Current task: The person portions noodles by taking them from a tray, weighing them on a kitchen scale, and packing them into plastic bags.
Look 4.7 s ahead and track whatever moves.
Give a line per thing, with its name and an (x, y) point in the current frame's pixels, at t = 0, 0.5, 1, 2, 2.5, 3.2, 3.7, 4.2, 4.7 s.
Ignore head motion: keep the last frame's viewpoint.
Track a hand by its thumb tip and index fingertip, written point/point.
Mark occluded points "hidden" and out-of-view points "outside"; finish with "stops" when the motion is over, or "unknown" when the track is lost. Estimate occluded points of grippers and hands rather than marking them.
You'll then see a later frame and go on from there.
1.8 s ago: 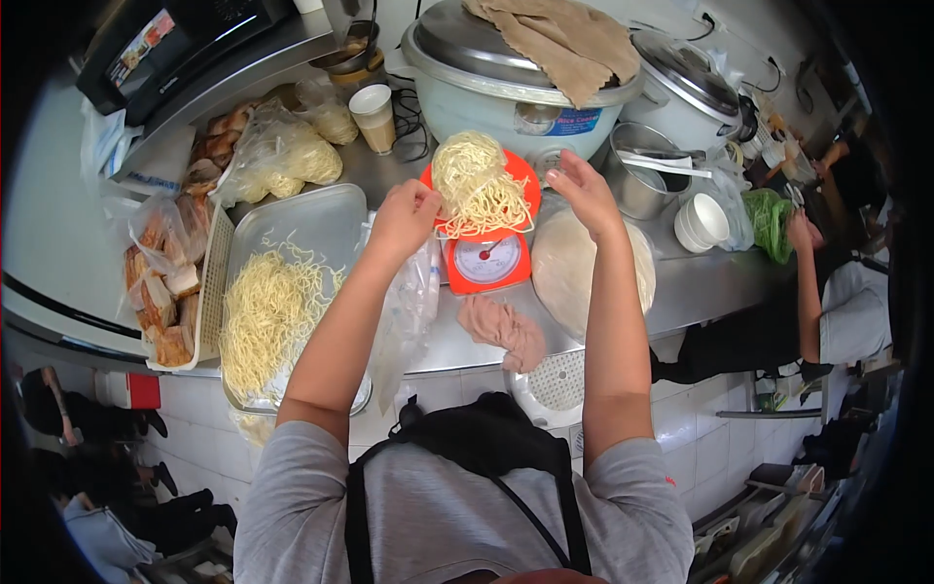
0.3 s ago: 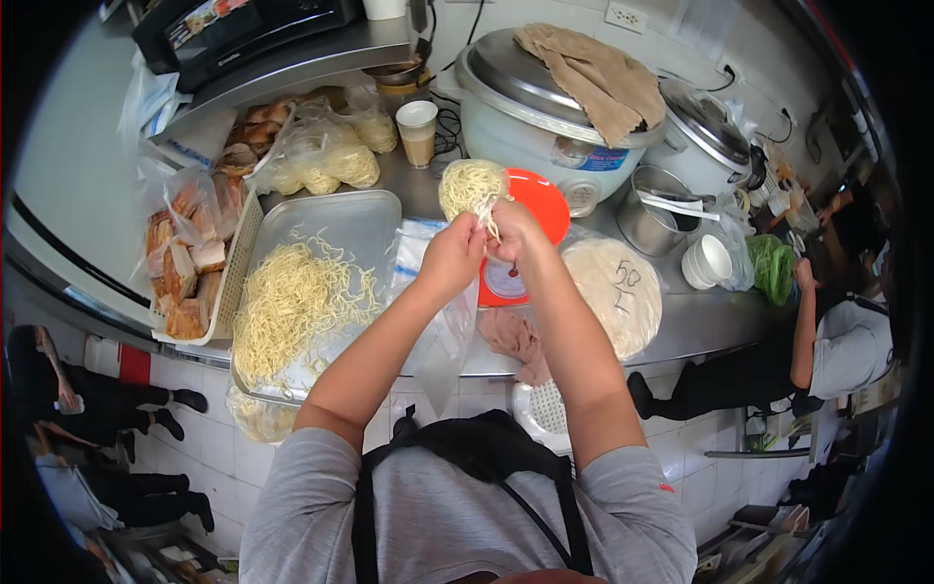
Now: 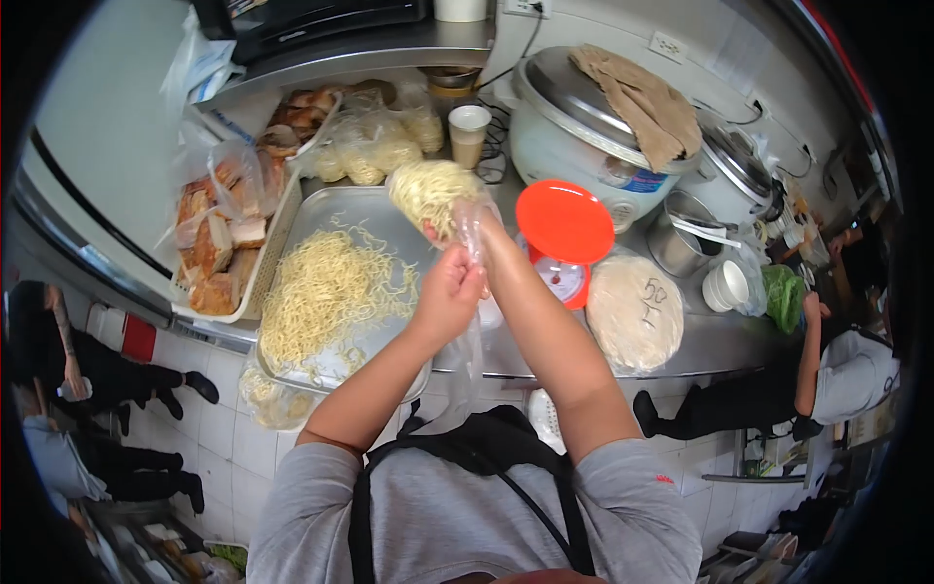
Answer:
clear plastic bag of noodles: (435, 197) (402, 279) (402, 276) (439, 163) stops
clear plastic bag: (461, 365) (360, 371) (337, 355) (273, 347) (314, 325) (358, 266) (331, 293) (304, 316) (289, 289)
left hand: (478, 268)/(476, 269) (349, 272)/(345, 272) (337, 267)/(337, 266) (257, 263)/(263, 261) (278, 225)/(285, 222) (291, 264)/(325, 244) (298, 290)/(308, 279) (316, 304)/(319, 297) (252, 279)/(267, 271)
right hand: (440, 204)/(431, 204) (385, 244)/(395, 219) (367, 253)/(373, 214) (471, 251)/(475, 246) (538, 348)/(549, 327) (387, 294)/(390, 291) (348, 275)/(356, 237) (289, 273)/(294, 255) (342, 301)/(343, 306)

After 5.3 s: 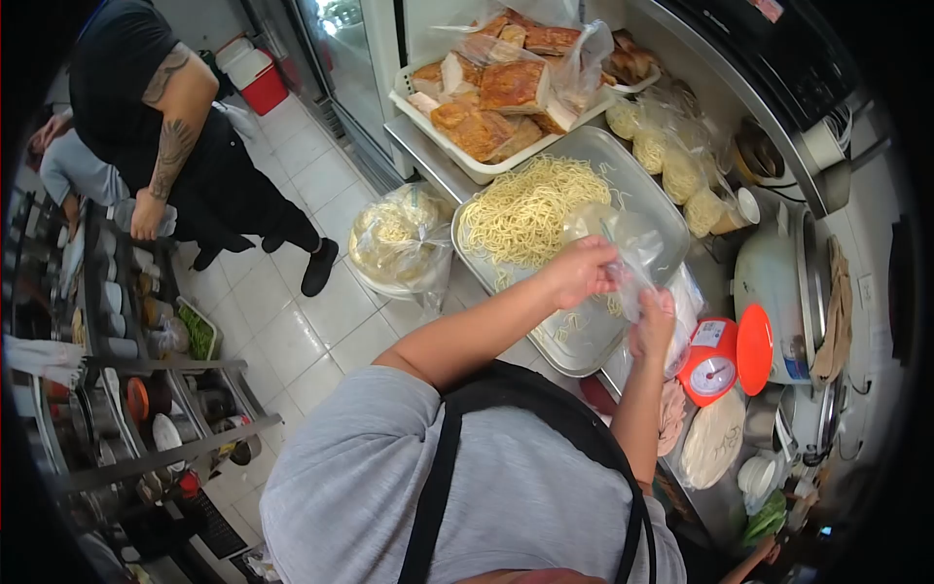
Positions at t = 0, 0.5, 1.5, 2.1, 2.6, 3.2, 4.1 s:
clear plastic bag: (620, 255) (636, 248) (643, 223) hidden hidden (848, 355) (798, 388)
large handful of yellow noodles: hidden hidden (600, 205) (734, 120) (795, 178) (812, 326) (748, 348)
left hand: (619, 255)/(616, 263) (648, 307)/(653, 298) (510, 170)/(510, 164) (612, 228)/(612, 220) (568, 223)/(565, 208) (576, 225)/(566, 208) (687, 309)/(686, 298)
right hand: (638, 288)/(643, 299) (636, 301)/(630, 290) (619, 196)/(616, 172) (785, 124)/(790, 108) (831, 172)/(835, 154) (848, 325)/(853, 311) (793, 376)/(808, 344)

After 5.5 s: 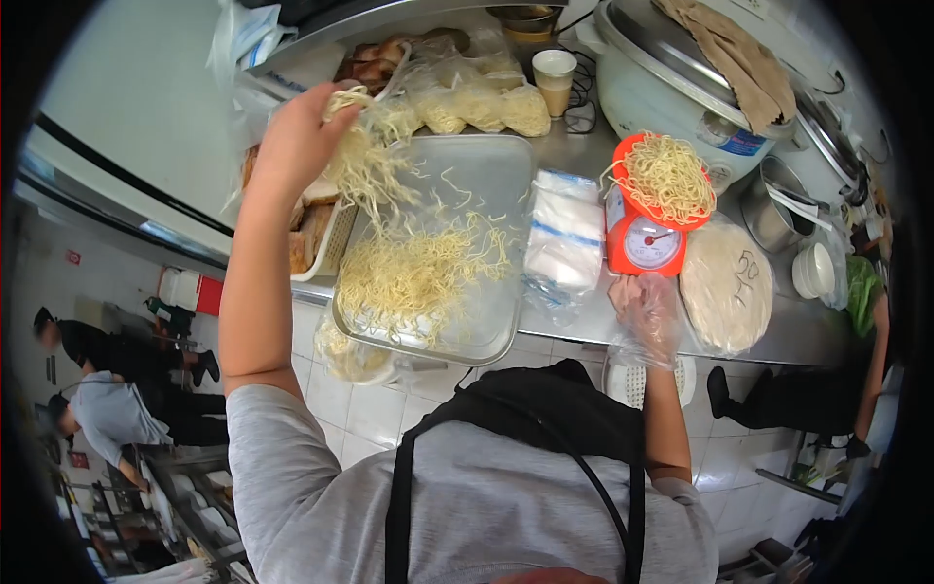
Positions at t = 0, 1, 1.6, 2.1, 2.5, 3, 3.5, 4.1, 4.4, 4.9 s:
clear plastic bag: (647, 317) (670, 327) (665, 326) (659, 328) (661, 324) (658, 324) (651, 323) (649, 323) (661, 322) (736, 251)
small handful of yellow noodles: (365, 153) (702, 16) (667, 152) (671, 163) stops
right hand: (638, 298)/(647, 283) (663, 307)/(660, 311) (680, 302)/(661, 312) (672, 301)/(662, 308) (664, 299)/(658, 292) (649, 302)/(654, 288) (643, 304)/(647, 289) (636, 304)/(643, 291) (657, 298)/(661, 287) (707, 239)/(750, 176)

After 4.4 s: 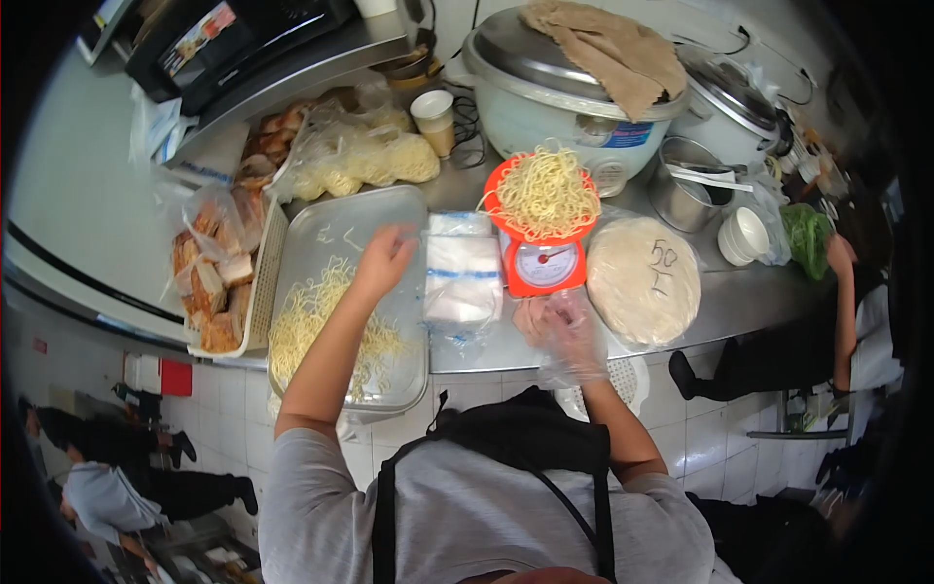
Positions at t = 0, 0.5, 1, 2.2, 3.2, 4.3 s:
clear plastic bag: (565, 337) (614, 253) (556, 206) (554, 198) (528, 179) (342, 287)
large handful of yellow noodles: (544, 199) (541, 197) hidden (578, 206) (529, 185) (346, 292)
left hand: (412, 244)/(410, 230) (528, 118)/(548, 140) (526, 159)/(532, 174) (533, 176)/(523, 179) (515, 211)/(506, 207) (309, 273)/(311, 277)
right hand: (554, 316)/(558, 303) (577, 250)/(620, 169) (524, 209)/(535, 187) (543, 207)/(538, 200) (540, 228)/(567, 193) (316, 240)/(330, 251)

